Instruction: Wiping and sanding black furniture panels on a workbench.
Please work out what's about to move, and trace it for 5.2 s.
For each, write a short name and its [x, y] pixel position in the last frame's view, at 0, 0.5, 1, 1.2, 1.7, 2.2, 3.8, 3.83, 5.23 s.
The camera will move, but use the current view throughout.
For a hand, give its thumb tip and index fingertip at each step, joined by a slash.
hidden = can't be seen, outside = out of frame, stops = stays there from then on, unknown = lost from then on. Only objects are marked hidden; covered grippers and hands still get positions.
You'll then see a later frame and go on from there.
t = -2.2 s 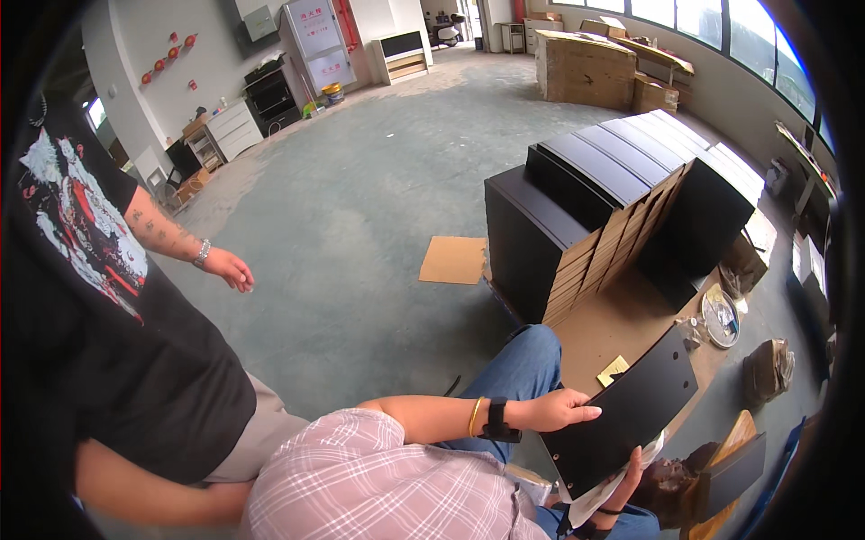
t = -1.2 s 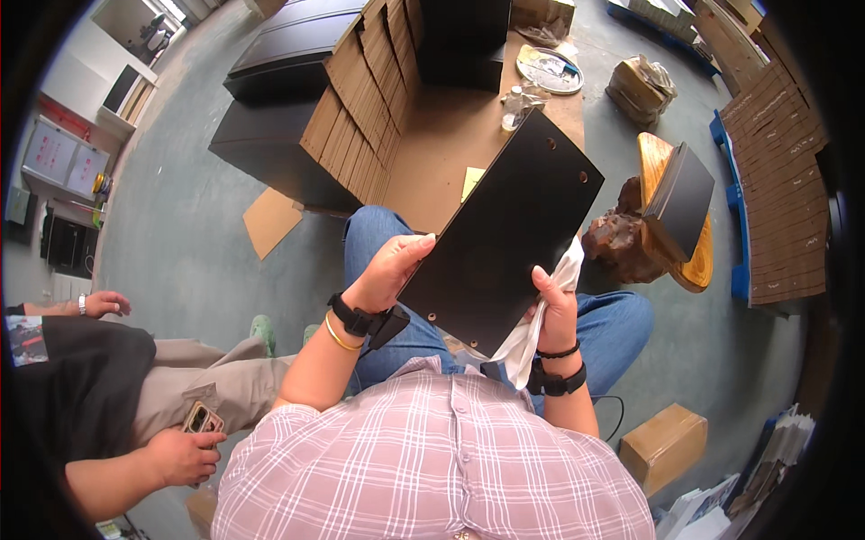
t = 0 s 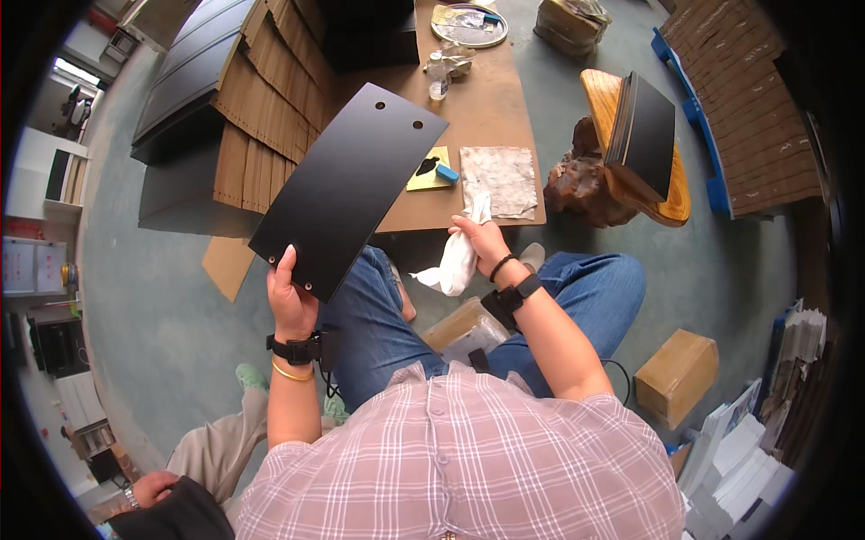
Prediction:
black furniture panel with drilled holes: [346, 189] [347, 199] [341, 203] [340, 199] [368, 205] [411, 290] [416, 293] [416, 291] [401, 275]
white wiping cloth: [458, 256] [507, 149] stops
blue sponge block: [447, 173] [447, 173] [448, 174] [446, 155] [482, 157] [324, 269] [412, 218] [429, 211] [521, 151]
left hand: [290, 249]/[300, 236] [292, 255]/[298, 241] [285, 260]/[289, 244] [284, 258]/[289, 243] [312, 255]/[318, 238] [385, 302]/[390, 293] [365, 322]/[373, 307] [362, 322]/[371, 308] [317, 319]/[324, 300]
right hand: [455, 217]/[456, 221] [493, 174]/[511, 162] [452, 190]/[458, 178] [455, 170]/[457, 161] [509, 170]/[495, 142] [370, 266]/[372, 218] [432, 228]/[431, 190] [448, 219]/[449, 181] [516, 161]/[521, 139]

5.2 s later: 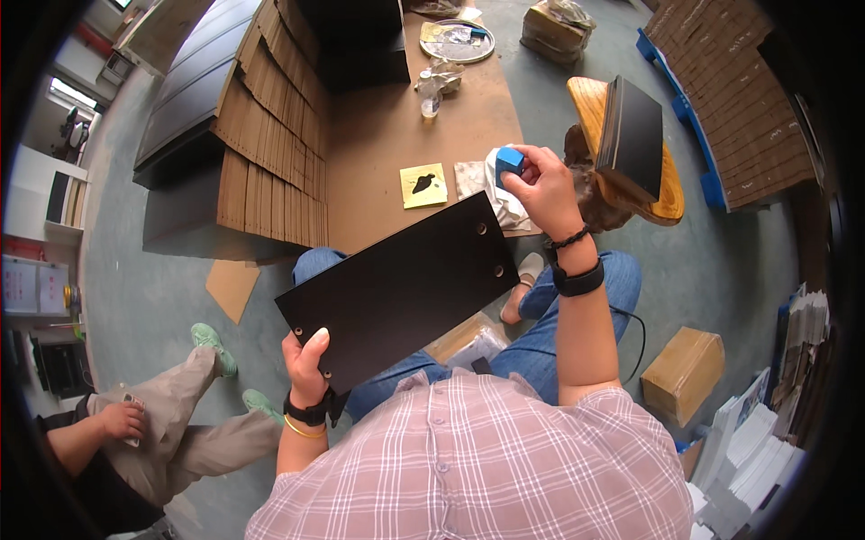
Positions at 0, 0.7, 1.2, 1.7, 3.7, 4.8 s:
black furniture panel with drilled holes: [401, 290] [397, 277] [391, 256] [373, 245] [323, 249] [328, 249]
blue sponge block: [510, 165] [524, 170] [545, 168] [531, 158] [396, 345] [399, 340]
left hand: [322, 336]/[328, 317] [304, 327]/[316, 308] [307, 321]/[321, 302] [313, 304]/[325, 287] [286, 311]/[292, 291] [281, 321]/[287, 298]
right hand: [506, 175]/[510, 152] [524, 176]/[527, 164] [568, 176]/[538, 184] [547, 161]/[518, 163] [400, 362]/[403, 338] [403, 360]/[405, 336]

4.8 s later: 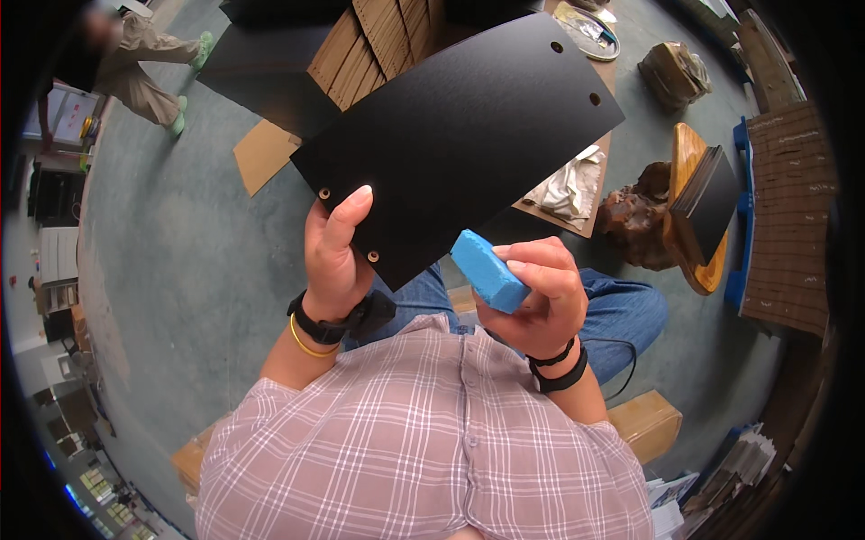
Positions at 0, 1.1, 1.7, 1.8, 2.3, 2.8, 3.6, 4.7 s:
black furniture panel with drilled holes: [454, 142] [461, 146] [462, 156] [462, 157] [460, 158] [468, 149] [503, 150] [497, 142]
blue sponge block: [489, 270] [534, 240] [633, 196] [604, 220] [654, 190] [668, 178] hidden hidden
left hand: [359, 194]/[375, 172] [342, 199]/[361, 187] [336, 212]/[354, 185] [332, 215]/[350, 187] [322, 202]/[349, 194] [359, 212]/[373, 188] [381, 202]/[404, 183] unknown
right hand: [472, 293]/[513, 267] [514, 259]/[558, 239] [609, 206]/[648, 203] [582, 229]/[627, 220] [635, 200]/[667, 198] [669, 200]/[656, 179] [613, 175]/[587, 149] [607, 172]/[589, 168]

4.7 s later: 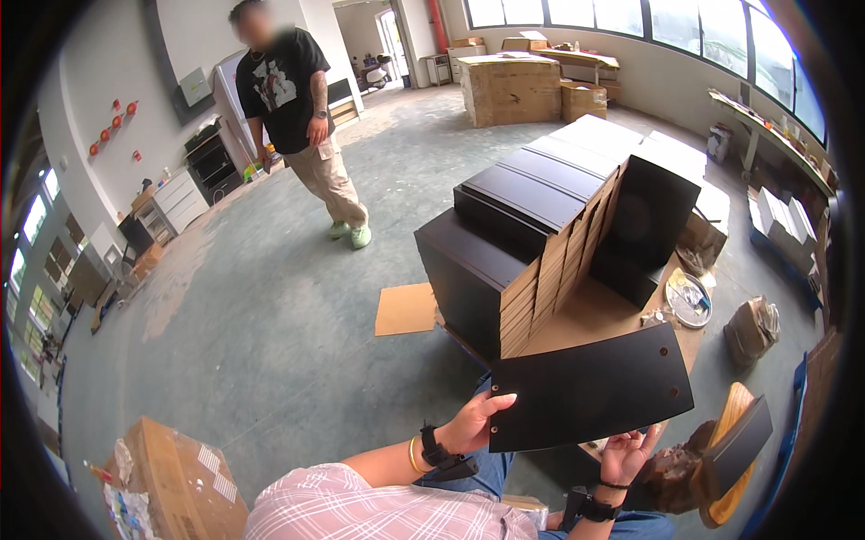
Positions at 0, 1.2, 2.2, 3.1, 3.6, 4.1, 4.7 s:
black furniture panel with drilled holes: [592, 390] [599, 406] [556, 364] [611, 409] [629, 487] [615, 392] [581, 416]
blue sponge block: hidden hidden [593, 417] [608, 410] [624, 401] hidden hidden
right hand: [658, 424]/[646, 419] [647, 437]/[642, 426] [584, 424]/[592, 427] [601, 406]/[597, 390] [637, 434]/[612, 435] [605, 443]/[614, 421] [589, 441]/[587, 437]

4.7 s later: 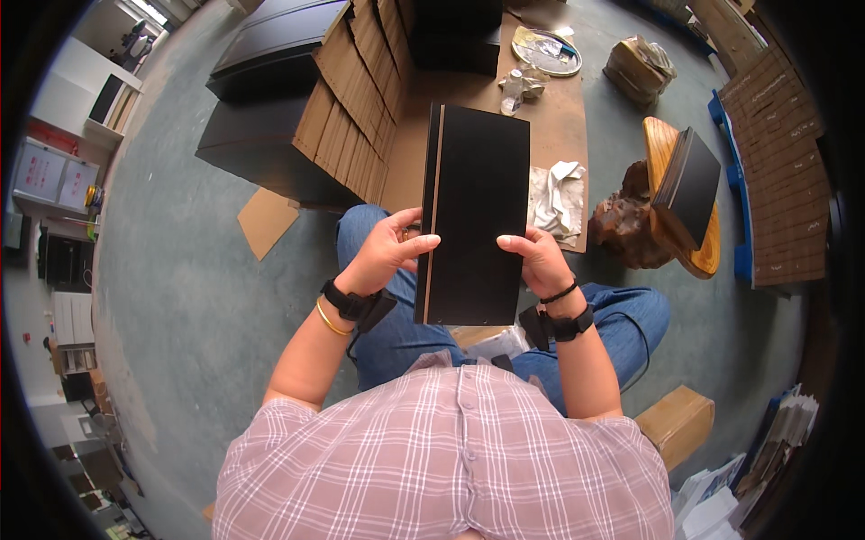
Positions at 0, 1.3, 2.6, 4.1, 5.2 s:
black furniture panel with drilled holes: [473, 216] [469, 179] [437, 158] [482, 239] [470, 252]
blue sponge block: hidden hidden [513, 192] [413, 214] [459, 197]
left hand: [433, 236]/[439, 214] [417, 219]/[415, 207] [375, 212]/[371, 192] [440, 276]/[437, 247] [422, 284]/[419, 254]
right hand: [501, 239]/[498, 234] [490, 203]/[495, 196] [508, 199]/[519, 199] [419, 229]/[418, 189] [466, 214]/[469, 177]

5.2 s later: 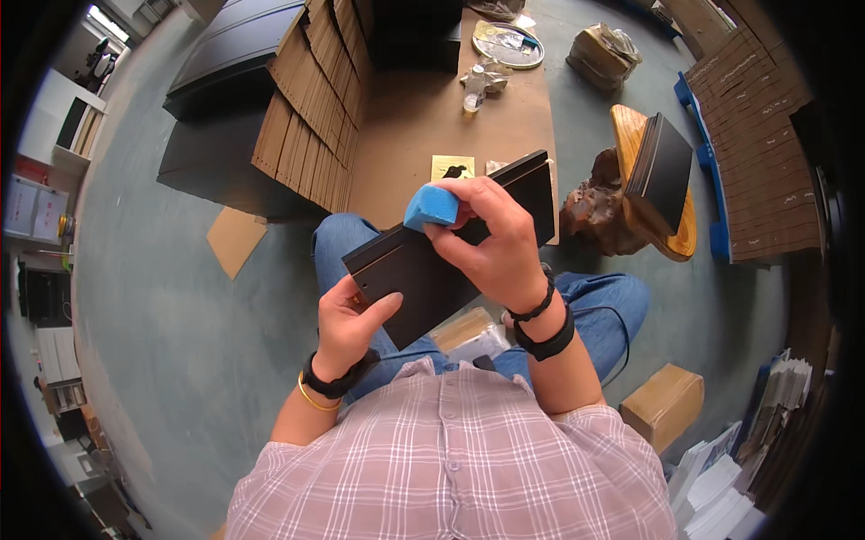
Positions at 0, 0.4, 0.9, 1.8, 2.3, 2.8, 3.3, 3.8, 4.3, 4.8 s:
black furniture panel with drilled holes: [446, 263] [448, 258] [454, 249] [442, 195] [432, 195] [433, 197] [430, 194] [429, 191] [431, 191] [423, 196]
blue sponge block: [431, 209] [501, 170] [570, 158] [437, 321] [473, 285] [508, 249] [519, 240] [477, 284] [538, 226] [601, 167]
left hand: [399, 300]/[394, 269] [390, 297]/[385, 269] [381, 293]/[379, 270] [379, 233]/[375, 218] [366, 236]/[363, 220] [355, 245]/[352, 228] [350, 248]/[344, 230] [346, 250]/[342, 230] [332, 258]/[335, 234] [329, 267]/[331, 241]
right hand: [440, 227]/[441, 188] [499, 182]/[509, 156] [568, 165]/[578, 148] [441, 338]/[444, 308] [472, 297]/[485, 271] [502, 263]/[520, 238] [514, 251]/[530, 224] [477, 299]/[484, 267] [532, 238]/[552, 212] [598, 177]/[610, 163]

